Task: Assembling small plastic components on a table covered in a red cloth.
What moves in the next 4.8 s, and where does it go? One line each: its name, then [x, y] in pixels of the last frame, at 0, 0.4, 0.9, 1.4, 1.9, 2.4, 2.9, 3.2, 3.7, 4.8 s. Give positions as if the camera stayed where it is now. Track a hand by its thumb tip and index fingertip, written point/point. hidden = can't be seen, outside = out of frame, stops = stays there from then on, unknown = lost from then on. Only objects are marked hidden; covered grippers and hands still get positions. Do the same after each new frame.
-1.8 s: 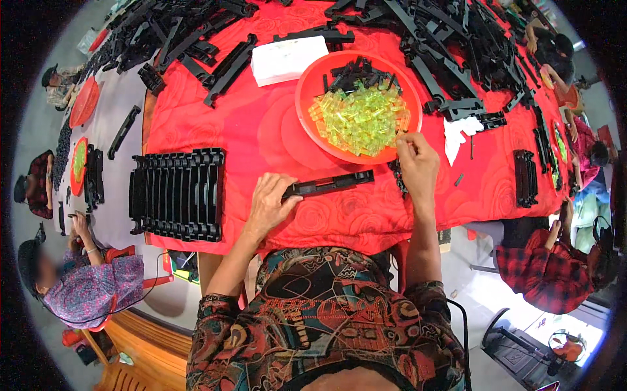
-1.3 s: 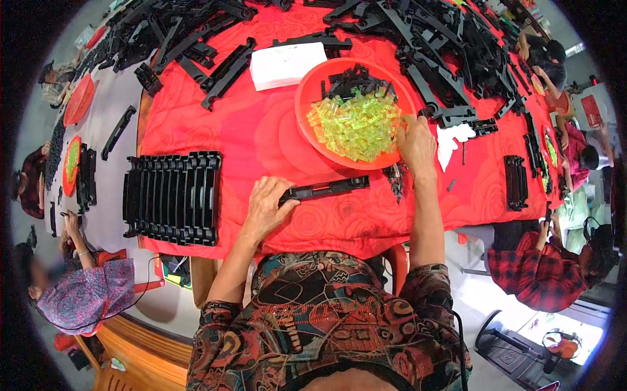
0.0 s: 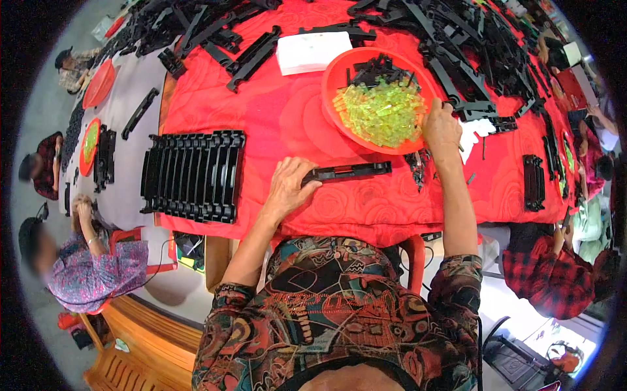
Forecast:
small yellow-green level vial: hidden [417, 137] [355, 179] [346, 177] stops
thin metal hand tool: hidden hidden hidden hidden hidden hidden [377, 175] [353, 174] [352, 174] [374, 188]
left hand: [318, 185]/[313, 168] [320, 185]/[314, 169] [321, 193]/[317, 176] [328, 195]/[332, 177] [331, 190]/[339, 177] [331, 190]/[339, 178] [332, 189]/[335, 181] [332, 191]/[336, 181] [333, 191]/[336, 183] [323, 190]/[319, 170]
right hand: [428, 111]/[437, 106] [423, 133]/[425, 133] [365, 177]/[366, 173] [356, 179]/[359, 176] [352, 181]/[354, 176] [352, 183]/[355, 176] [410, 159]/[385, 167] [379, 155]/[357, 168] [380, 151]/[355, 166] [420, 163]/[395, 176]

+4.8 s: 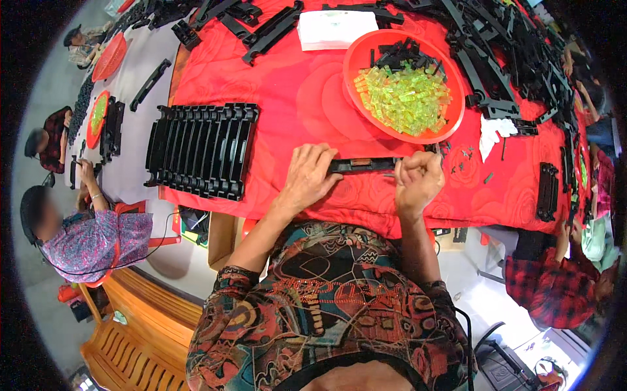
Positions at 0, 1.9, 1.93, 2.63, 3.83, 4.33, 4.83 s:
small yellow-green level vial: [362, 161] [372, 163] stops
thin metal hand tool: [391, 176] [394, 163] [392, 164] [377, 162] hidden hidden hidden
left hand: [337, 173]/[335, 151] [355, 179]/[364, 161] [356, 179]/[365, 162] [357, 176]/[364, 166] [369, 67]/[375, 62] [374, 59]/[374, 56] [370, 61]/[372, 57]
right hand: [441, 155]/[414, 165] [445, 150]/[420, 160] [441, 150]/[416, 159] [403, 148]/[383, 160] [331, 199]/[346, 204] stops

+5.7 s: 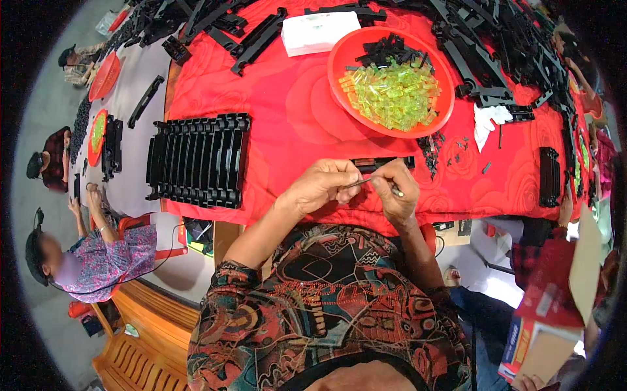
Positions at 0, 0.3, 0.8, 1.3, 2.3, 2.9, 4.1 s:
small black plastic cover strip: [359, 183] [361, 180] [368, 163] [364, 164] [366, 163] [382, 163] [363, 161]
thin metal hand tool: [396, 191] [397, 188] [407, 168] [398, 168] [401, 170] [418, 172] [392, 170]
left hand: [355, 175]/[355, 180] [351, 181]/[351, 182] [336, 175]/[337, 163] [339, 176]/[342, 167] [338, 175]/[343, 167] [341, 175]/[357, 165] [342, 176]/[348, 165]
right hand: [374, 176]/[377, 173] [372, 179]/[375, 183] [385, 163]/[389, 169] [380, 162]/[386, 170] [383, 162]/[387, 170] [397, 161]/[399, 170] [376, 160]/[383, 166]

